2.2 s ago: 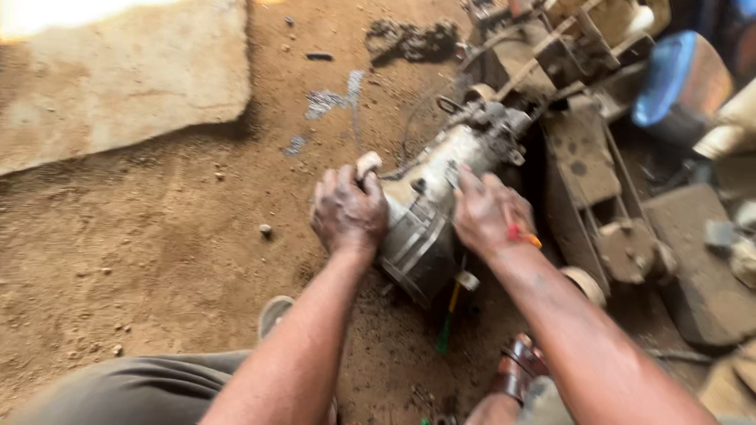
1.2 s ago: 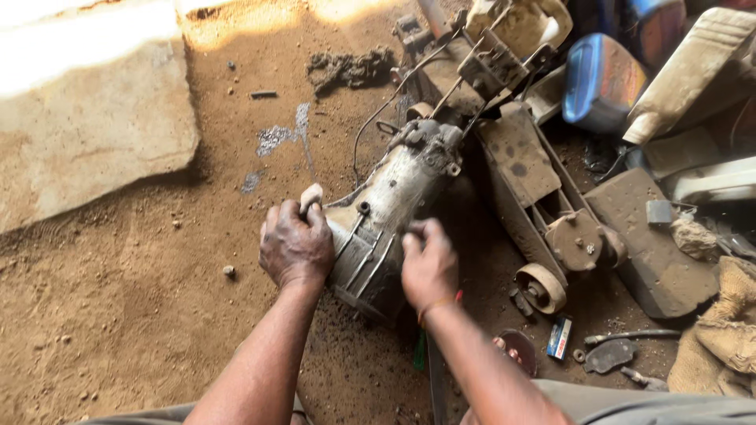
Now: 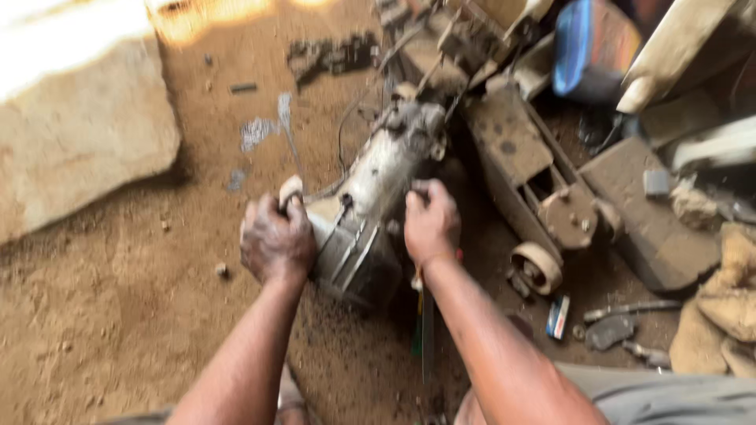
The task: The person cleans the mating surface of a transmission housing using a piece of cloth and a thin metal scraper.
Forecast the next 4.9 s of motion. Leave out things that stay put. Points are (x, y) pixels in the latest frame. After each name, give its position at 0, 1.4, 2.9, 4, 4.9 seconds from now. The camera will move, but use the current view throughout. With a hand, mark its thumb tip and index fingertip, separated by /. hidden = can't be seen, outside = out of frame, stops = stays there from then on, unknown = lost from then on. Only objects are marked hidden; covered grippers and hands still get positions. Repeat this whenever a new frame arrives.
thin flat metal scraper blade: (426, 309) (430, 307) (431, 286) (451, 305) (441, 272)
right hand: (410, 193)/(416, 186) (413, 198)/(416, 188) (416, 175)/(421, 167) (409, 185)/(413, 170) (427, 160)/(435, 157)

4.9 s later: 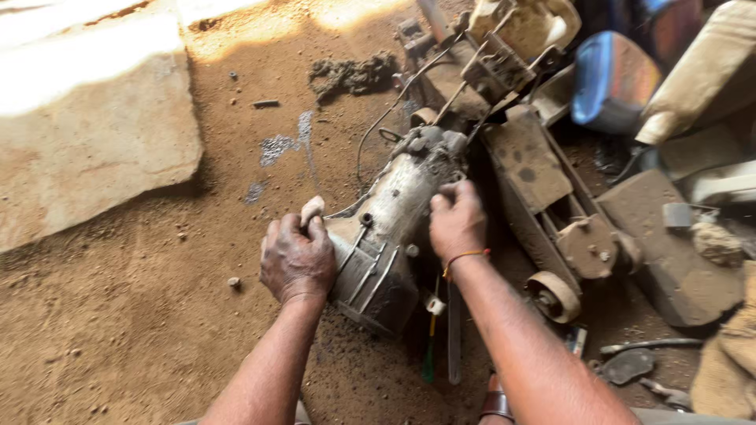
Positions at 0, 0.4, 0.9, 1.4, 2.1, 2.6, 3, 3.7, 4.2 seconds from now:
thin flat metal scraper blade: (452, 301) (454, 280) (461, 311) (467, 272) (438, 164) (441, 163) (440, 160) (444, 184) (446, 170)
right hand: (440, 188)/(448, 185) (435, 174)/(442, 172) (430, 190)/(436, 182) (438, 171)/(441, 167) (429, 176)/(432, 160) (430, 173)/(436, 157) (436, 176)/(439, 161) (447, 191)/(454, 181) (447, 181)/(459, 167)

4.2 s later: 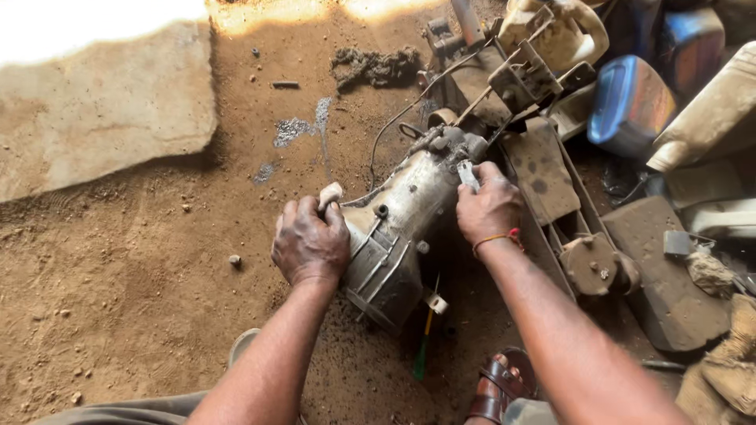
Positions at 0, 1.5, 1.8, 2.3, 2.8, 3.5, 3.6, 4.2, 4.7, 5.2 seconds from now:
thin flat metal scraper blade: (468, 177) (561, 234) (576, 240) (462, 172) (456, 171) (483, 181) (523, 185) (666, 180) outside outside
small pink cloth: (331, 194) (333, 189) (333, 192) (332, 198) (333, 195) (333, 199) (333, 198) (432, 133) (440, 235) (460, 146)
left hand: (332, 206)/(322, 212) (337, 200)/(324, 202) (338, 201)/(324, 202) (334, 209)/(323, 213) (335, 207)/(323, 208) (336, 202)/(322, 210) (331, 200)/(320, 212) (417, 87)/(431, 100) (444, 306)/(450, 290) (433, 168)/(442, 156)
right hand: (468, 188)/(481, 176) (449, 175)/(452, 165) (454, 181)/(456, 164) (467, 187)/(460, 163) (460, 185)/(450, 165) (496, 201)/(486, 162) (538, 217)/(522, 178) (675, 203)/(672, 155) outside outside

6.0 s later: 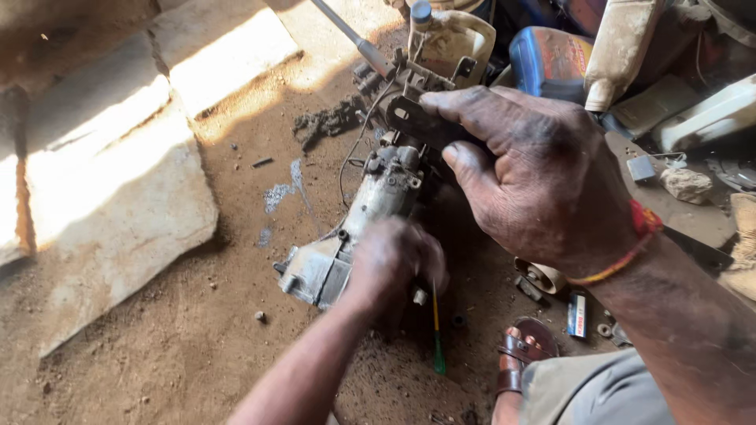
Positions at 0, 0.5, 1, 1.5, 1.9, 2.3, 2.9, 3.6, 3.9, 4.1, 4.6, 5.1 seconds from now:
thin flat metal scraper blade: (431, 128) (426, 120) (425, 154) (411, 178) (392, 211) (380, 245) (355, 242) (356, 236) (374, 244) (378, 233) (332, 242) (353, 235)
small pink cloth: (425, 254) (373, 175) (360, 222) (337, 295) (359, 228) (341, 270) (340, 215) (358, 162) (330, 219) (288, 237) (297, 207) (270, 215)
left hand: (416, 242)/(414, 245) (379, 205)/(375, 165) (367, 239)/(356, 228) (291, 293)/(294, 298) (351, 261)/(356, 240) (330, 325)/(328, 297) (327, 221)/(325, 212) (360, 171)/(361, 187) (317, 239)/(343, 220) (281, 242)/(285, 264) (268, 232)/(278, 212) (274, 230)/(278, 232)
right hand: (448, 145)/(428, 96) (452, 139)/(431, 91) (447, 169)/(422, 129) (433, 192)/(408, 158) (411, 219)/(385, 191) (395, 246)/(371, 229) (373, 252)/(347, 231) (380, 242)/(350, 221) (396, 245)/(372, 225) (392, 241)/(368, 214) (340, 258)/(333, 225) (365, 248)/(342, 218)

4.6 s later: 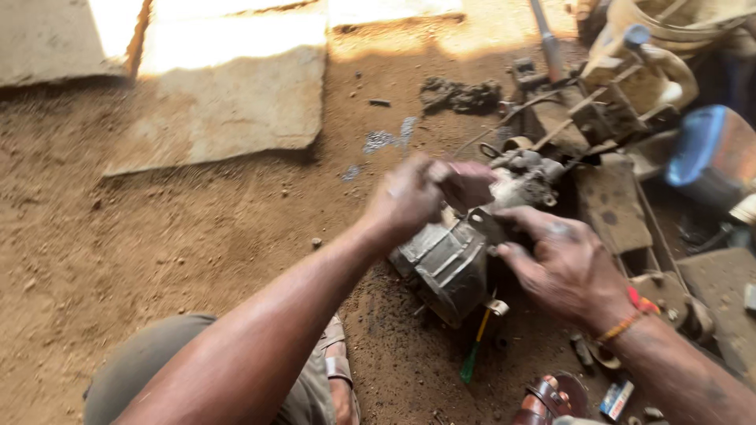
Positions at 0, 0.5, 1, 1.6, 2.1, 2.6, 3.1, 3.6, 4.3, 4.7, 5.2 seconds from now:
thin flat metal scraper blade: (496, 229) (482, 231) (469, 232) (460, 234) (482, 336) (482, 334) (480, 333) (426, 264) (450, 242) (445, 246) (437, 254)
small pink cloth: (467, 181) (386, 172) (402, 180) stops
left hand: (430, 189)/(439, 176) (385, 186)/(381, 190) (399, 187)/(393, 189) (399, 189)/(393, 187) (401, 192)/(396, 185) (402, 186)/(396, 181) (400, 181)/(395, 180) (397, 188)/(392, 185) stops
right hand: (500, 247)/(501, 215) (488, 248)/(478, 210) (471, 242)/(470, 217) (458, 243)/(463, 220) (444, 254)/(448, 232) (439, 258)/(442, 234) (430, 260)/(433, 238) (428, 279)/(425, 250) (455, 257)/(442, 231) (455, 260)/(437, 237) (449, 264)/(430, 238)

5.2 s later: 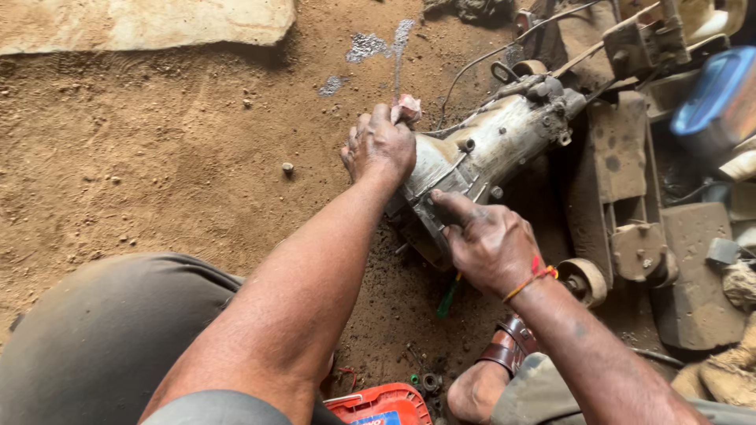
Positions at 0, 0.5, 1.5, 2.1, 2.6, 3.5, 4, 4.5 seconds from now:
thin flat metal scraper blade: (442, 213) (433, 215) (484, 255) (547, 280) (470, 222) (473, 342) (495, 304) (456, 311)
right hand: (453, 226)/(435, 192) (452, 223)/(432, 197) (486, 273)/(482, 226) (496, 226)/(499, 217) (463, 230)/(472, 201) (444, 240)/(449, 214) (469, 213)/(477, 179) (435, 207)/(436, 184)

